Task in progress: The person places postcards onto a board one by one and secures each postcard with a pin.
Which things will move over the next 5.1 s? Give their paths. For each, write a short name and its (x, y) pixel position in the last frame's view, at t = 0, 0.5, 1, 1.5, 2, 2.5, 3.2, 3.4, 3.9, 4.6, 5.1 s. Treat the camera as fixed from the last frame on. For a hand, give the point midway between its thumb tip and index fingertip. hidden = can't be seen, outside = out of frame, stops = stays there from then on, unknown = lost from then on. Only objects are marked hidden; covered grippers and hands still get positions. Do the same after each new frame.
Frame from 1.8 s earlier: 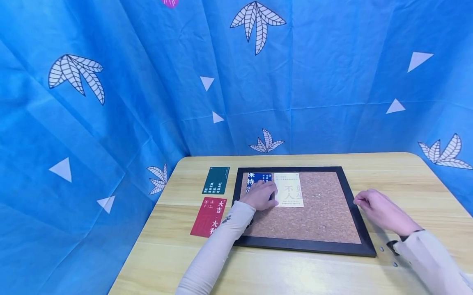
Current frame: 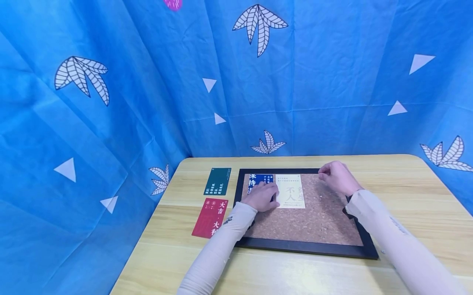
silver pin: (319, 174) (311, 173) (305, 175) (301, 175) (298, 176) stops
right hand: (317, 176) (310, 174) (305, 177) (301, 177) (298, 177) stops

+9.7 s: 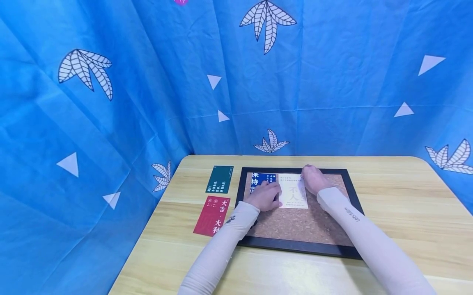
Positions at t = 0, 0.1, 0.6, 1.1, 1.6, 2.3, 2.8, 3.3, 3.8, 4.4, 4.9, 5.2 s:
left hand: (279, 200) (279, 200) (279, 201) (279, 201) (279, 200) (279, 199) (279, 200) (279, 200) (279, 200) (276, 193) (251, 181) (232, 181)
right hand: (302, 178) (302, 178) (301, 178) (301, 179) (301, 180) (308, 179) (333, 179) (350, 186) (353, 196) stops

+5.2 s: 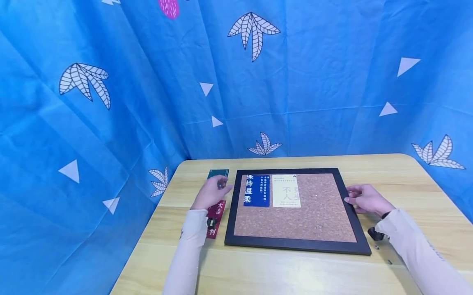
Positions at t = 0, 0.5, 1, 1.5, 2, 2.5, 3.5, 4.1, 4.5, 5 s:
red postcard: (214, 218) (214, 218) (214, 218) (211, 222) (211, 222) (209, 222) (210, 218) (214, 209) (224, 202) (242, 196)
left hand: (227, 183) (205, 193) (197, 207) (203, 216) (202, 218) (198, 217) (193, 210) (196, 202) (207, 195) (223, 189)

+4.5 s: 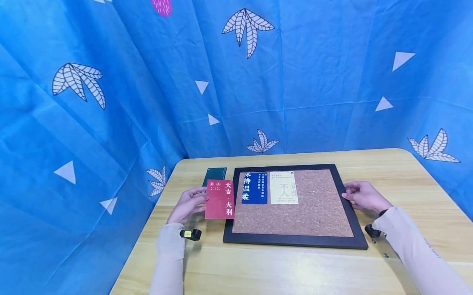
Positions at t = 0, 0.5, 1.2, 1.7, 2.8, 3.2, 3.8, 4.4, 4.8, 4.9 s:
red postcard: (220, 199) (237, 193) (256, 187) (269, 183) (295, 188) (302, 190) (309, 189) stops
left hand: (204, 193) (221, 186) (241, 179) (255, 175) (280, 182) (285, 186) (290, 187) (292, 184) (295, 185) (297, 185)

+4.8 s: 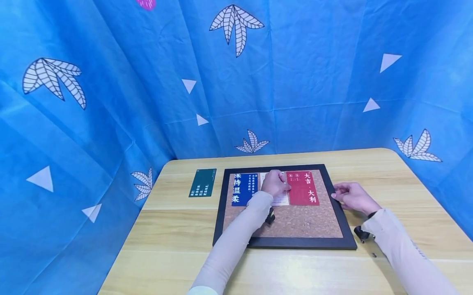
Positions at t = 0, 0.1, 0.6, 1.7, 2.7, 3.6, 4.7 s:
right hand: (331, 192) (331, 192) (331, 192) (332, 192) (332, 193) (349, 208) (358, 245)

